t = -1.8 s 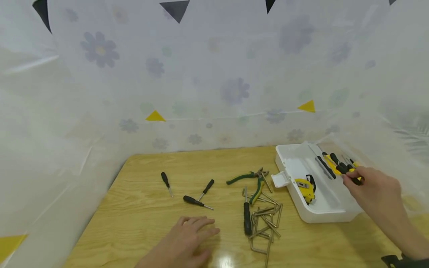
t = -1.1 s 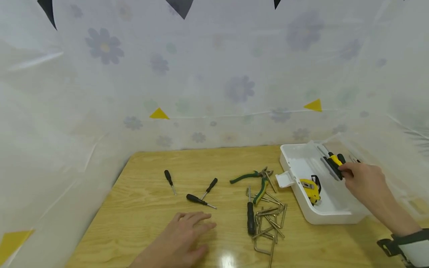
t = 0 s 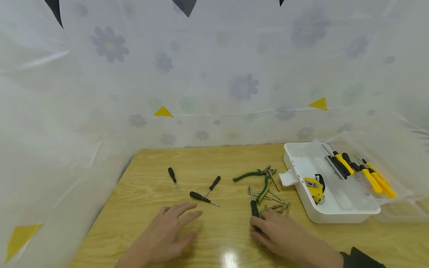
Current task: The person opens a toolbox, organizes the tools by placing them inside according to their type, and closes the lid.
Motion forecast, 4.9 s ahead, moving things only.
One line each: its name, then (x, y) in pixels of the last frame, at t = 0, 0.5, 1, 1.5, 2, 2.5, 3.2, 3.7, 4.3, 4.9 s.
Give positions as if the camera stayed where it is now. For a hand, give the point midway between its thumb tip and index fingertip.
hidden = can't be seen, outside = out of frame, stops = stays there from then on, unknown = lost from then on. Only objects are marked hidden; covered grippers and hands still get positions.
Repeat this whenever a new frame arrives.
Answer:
large black screwdriver: (255, 209) (261, 205) (265, 208) (280, 199) (324, 183) (358, 175) (350, 163) stops
pile of metal hex keys: (275, 207) (275, 207) (275, 207) (275, 207) (275, 207) (275, 207) (275, 207) (269, 218) (254, 202) (259, 198)
left hand: (200, 223) (199, 222) (199, 223) (199, 223) (205, 222) (222, 228) (218, 227) (215, 226) (205, 219) (185, 214)
right hand: (253, 233) (268, 214) (273, 218) (283, 205) (331, 192) (368, 184) (364, 178) (275, 238) (243, 211) (206, 207)

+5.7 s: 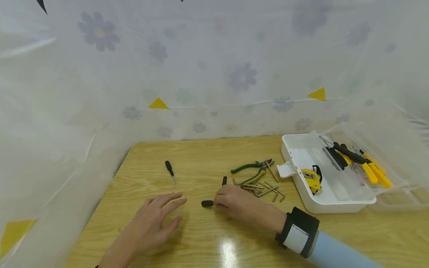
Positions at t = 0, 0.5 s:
small black screwdriver: (212, 203) (238, 195)
right hand: (218, 206) (247, 200)

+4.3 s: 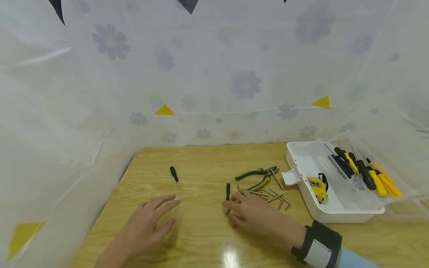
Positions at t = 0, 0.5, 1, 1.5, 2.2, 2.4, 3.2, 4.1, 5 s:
small black screwdriver: (228, 195) (223, 197) (218, 231) (230, 218) (321, 168) (350, 165) (356, 166) (357, 163) (357, 163)
small black screwdriver: (176, 177) (176, 177) (176, 177) (176, 177) (176, 177) (176, 177) (176, 177) (189, 197) (207, 211)
left hand: (179, 211) (180, 212) (182, 213) (183, 212) (208, 222) (213, 226) (187, 194) (181, 217) (188, 221)
right hand: (228, 211) (227, 220) (237, 234) (247, 225) (333, 182) (364, 180) (362, 179) (355, 182) (296, 216)

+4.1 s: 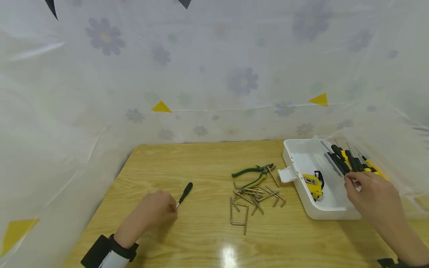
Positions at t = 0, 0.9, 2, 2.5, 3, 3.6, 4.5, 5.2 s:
small black screwdriver: (184, 194) (202, 208) (267, 215) (340, 176) (344, 167) (342, 165) (340, 163) (340, 163)
left hand: (176, 214) (183, 218) (217, 216) (174, 205) (175, 209) (175, 212) (180, 214) (180, 214)
right hand: (350, 180) (289, 214) (282, 231) (352, 196) (354, 181) (323, 170) (265, 208) (277, 205)

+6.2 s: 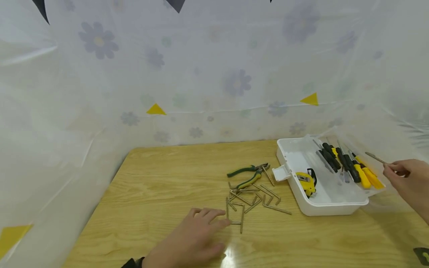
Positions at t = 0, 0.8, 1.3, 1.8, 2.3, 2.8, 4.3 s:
metal hex key: (378, 159) (364, 151) stops
metal hex key: (268, 176) (268, 176) (268, 176) (268, 176) (263, 172) (254, 183) (358, 150)
left hand: (229, 232) (211, 218) (190, 208) (190, 209) (193, 210) (192, 211) (210, 225)
right hand: (389, 164) (339, 168) (264, 197) (260, 201) (259, 187) (265, 190) (371, 164)

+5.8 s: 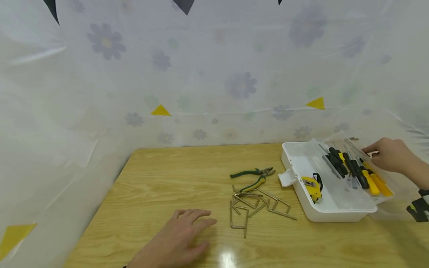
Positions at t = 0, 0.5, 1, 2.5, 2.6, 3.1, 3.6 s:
metal hex key: (280, 214) (280, 214) (277, 213) (274, 226) (274, 228) (288, 206) (352, 164)
left hand: (214, 231) (202, 223) (188, 213) (190, 217) (190, 218) (191, 218) (217, 224)

